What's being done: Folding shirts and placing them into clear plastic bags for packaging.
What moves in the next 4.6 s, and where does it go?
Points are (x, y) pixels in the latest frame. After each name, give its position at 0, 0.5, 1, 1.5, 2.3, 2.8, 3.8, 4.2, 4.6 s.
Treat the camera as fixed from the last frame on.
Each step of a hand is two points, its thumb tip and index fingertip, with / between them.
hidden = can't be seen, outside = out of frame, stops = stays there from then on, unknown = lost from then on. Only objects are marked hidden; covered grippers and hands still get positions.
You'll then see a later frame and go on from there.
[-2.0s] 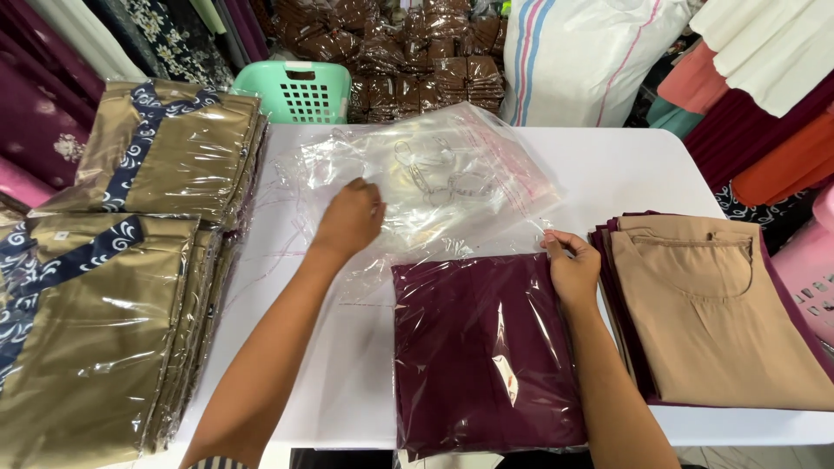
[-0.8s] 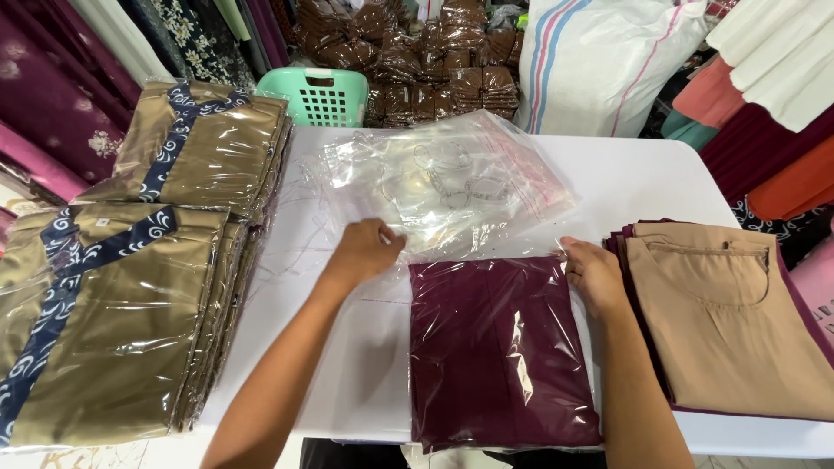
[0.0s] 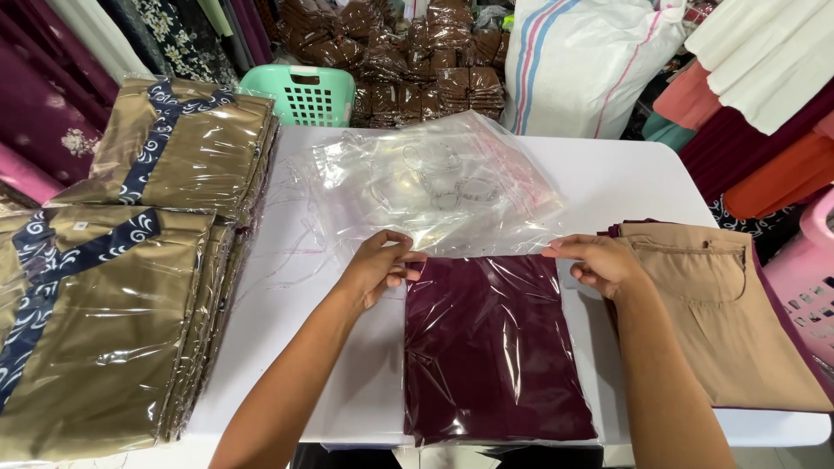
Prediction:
maroon shirt in clear plastic bag: (493, 347) (493, 344) (492, 345) (491, 350) (492, 352) (489, 352) (487, 352) (493, 353) (505, 316)
left hand: (409, 242)/(410, 241) (410, 233)/(412, 248) (412, 251)/(404, 239) (411, 264)/(401, 247) (387, 262)/(367, 249) (492, 320)/(475, 275) (489, 321)/(473, 277) (442, 291)/(421, 267) (433, 255)/(408, 236)
right hand: (553, 248)/(552, 246) (558, 227)/(551, 250) (558, 254)/(552, 245) (568, 270)/(555, 250) (564, 281)/(573, 265) (497, 313)/(490, 277) (492, 319)/(487, 280) (532, 323)/(560, 305) (540, 288)/(554, 282)

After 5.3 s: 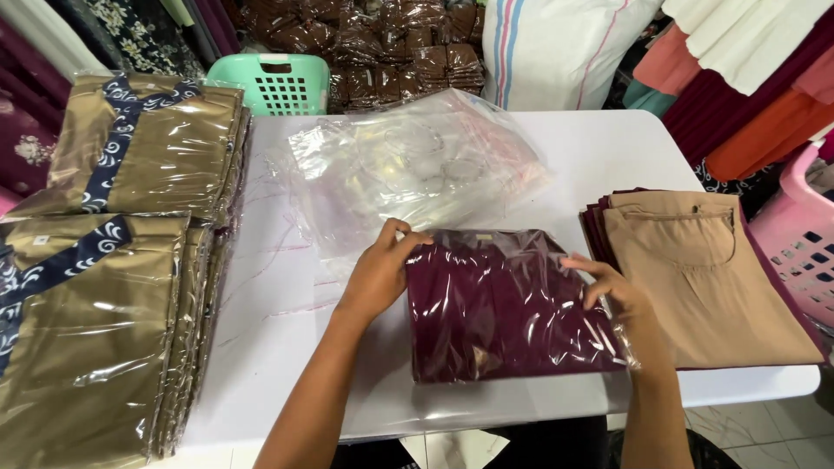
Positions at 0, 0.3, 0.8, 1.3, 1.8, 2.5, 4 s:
maroon shirt in clear plastic bag: (508, 306) (497, 319) (499, 310) (470, 233) (324, 174) (5, 366) (75, 325)
clear plastic bag: (469, 384) (469, 384) (469, 384) (469, 384) (469, 384) (469, 384) (467, 343)
left hand: (399, 262)/(430, 245) (403, 275)/(420, 240) (442, 263)/(424, 228) (388, 182)/(385, 160) (215, 149)/(229, 137) outside (428, 320)/(389, 266)
right hand: (615, 328)/(583, 311) (590, 353)/(563, 340) (550, 302)/(560, 283) (534, 248)/(567, 217) (406, 177)/(432, 128) (99, 360)/(153, 278) (526, 321)/(506, 316)

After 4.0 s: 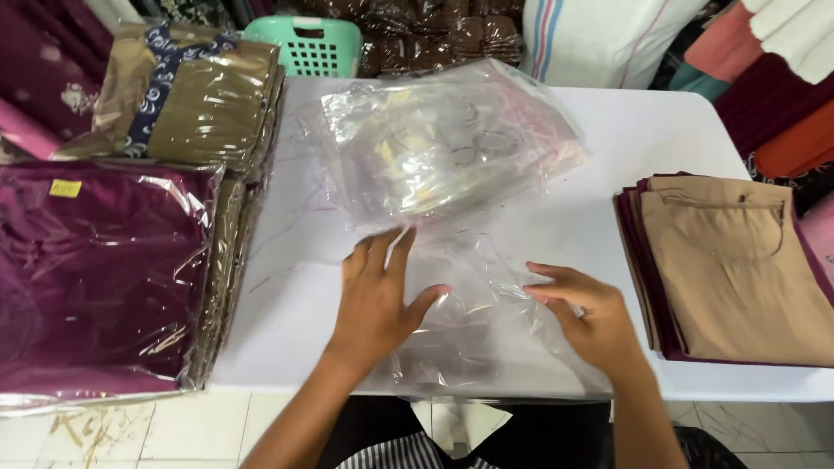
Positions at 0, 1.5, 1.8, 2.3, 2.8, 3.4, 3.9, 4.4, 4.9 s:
clear plastic bag: (485, 313) (457, 173) (452, 173) (439, 171) (428, 147) (431, 157) (412, 145) (403, 157) (387, 161)
left hand: (448, 287)/(412, 231) (446, 194)/(398, 173) (491, 240)/(481, 227) (452, 201)/(460, 172) (458, 143)/(451, 123) (408, 88)/(414, 82) (391, 74)/(404, 76) (317, 95)/(378, 39) (405, 66)/(378, 46)
right hand: (547, 298)/(527, 290) (518, 194)/(511, 184) (500, 202)/(491, 193) (489, 218)/(478, 224) (493, 219)/(466, 204) (461, 223)/(452, 212) (465, 231)/(444, 225) (448, 247)/(427, 241) (465, 234)/(445, 216)

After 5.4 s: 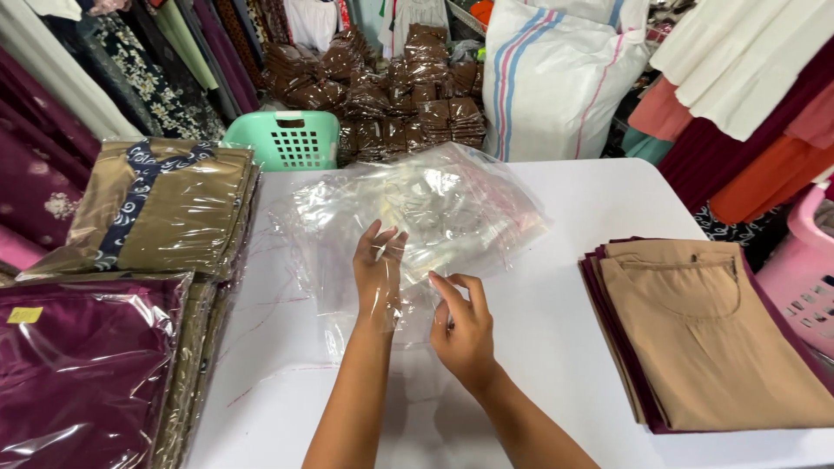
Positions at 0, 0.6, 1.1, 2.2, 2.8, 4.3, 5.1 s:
folded tan shirt: (704, 335) (704, 335) (700, 312) (710, 407) (608, 373) (455, 302) (442, 310)
left hand: (394, 243)/(377, 223) (578, 376)/(566, 362) (703, 381)/(702, 378) (666, 378)/(597, 343) (568, 350)/(546, 308) (400, 304)/(399, 273) (357, 267)/(398, 265)
right hand: (454, 300)/(433, 278) (606, 340)/(608, 305) outside (827, 414)/(766, 371) (718, 384)/(664, 346) (589, 353)/(553, 332) (554, 321)/(507, 296)

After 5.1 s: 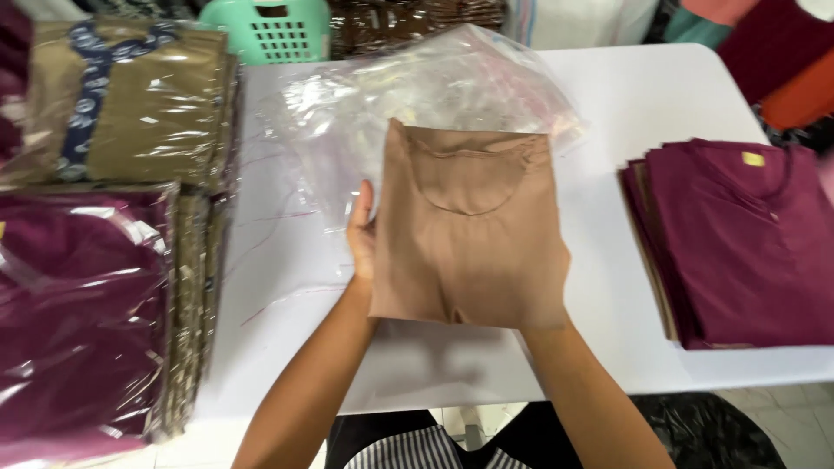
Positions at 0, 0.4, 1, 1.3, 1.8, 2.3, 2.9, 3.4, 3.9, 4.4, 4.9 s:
clear plastic bag: (371, 169) (371, 169) (371, 169) (371, 169) (371, 169) (371, 169) (371, 169) (371, 169) (371, 169) (371, 169) (427, 153)
folded tan shirt: (469, 225) (462, 231) (433, 225) (451, 226) (457, 232) (468, 226) (455, 221) (463, 219) (491, 226) (533, 249) (580, 260)
left hand: (373, 175)/(420, 174) (366, 165)/(406, 154) (389, 193)/(398, 148) (442, 216)/(430, 164) (467, 240)/(432, 170) (452, 224)/(415, 168) (369, 192)/(378, 155) (369, 182)/(385, 148) (490, 211)/(486, 155) (435, 207)/(456, 194) (405, 232)/(410, 228)
right hand: (602, 239)/(545, 210) (539, 204)/(479, 178) (461, 181)/(413, 145) (509, 201)/(472, 159) (513, 223)/(479, 174) (528, 223)/(465, 179) (572, 200)/(499, 166) (567, 206)/(520, 185) (557, 231)/(532, 218) (527, 229)/(492, 219) (608, 259)/(583, 239)

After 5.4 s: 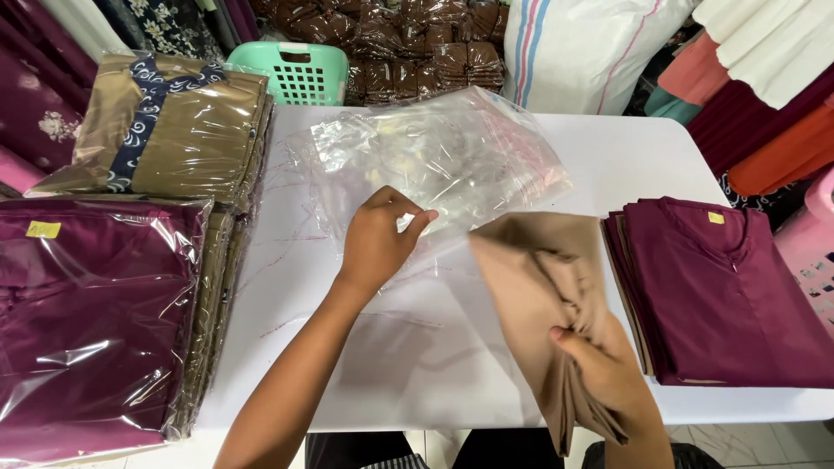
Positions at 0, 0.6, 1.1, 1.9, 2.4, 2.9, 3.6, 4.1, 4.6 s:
clear plastic bag: (424, 195) (440, 181) (451, 183) (461, 186) (445, 183) (519, 160) (515, 217) (475, 228) (542, 245)
folded tan shirt: (554, 319) (485, 327) (488, 343) (474, 308) (467, 342) (488, 309) (518, 312) (491, 302) (493, 285)
left hand: (433, 214)/(423, 215) (426, 207)/(425, 209) (408, 204)/(412, 212) (410, 236)/(392, 208) (482, 233)/(498, 225) (489, 201)/(508, 189) (507, 283)/(528, 274) (464, 274)/(493, 262) (472, 312)/(487, 277)
right hand: (552, 328)/(542, 291) (501, 338)/(476, 283) (490, 333)/(476, 285) (484, 313)/(478, 274) (468, 335)/(460, 292) (494, 311)/(506, 271) (516, 296)/(521, 274) (491, 302)/(528, 227) (498, 291)/(526, 217)

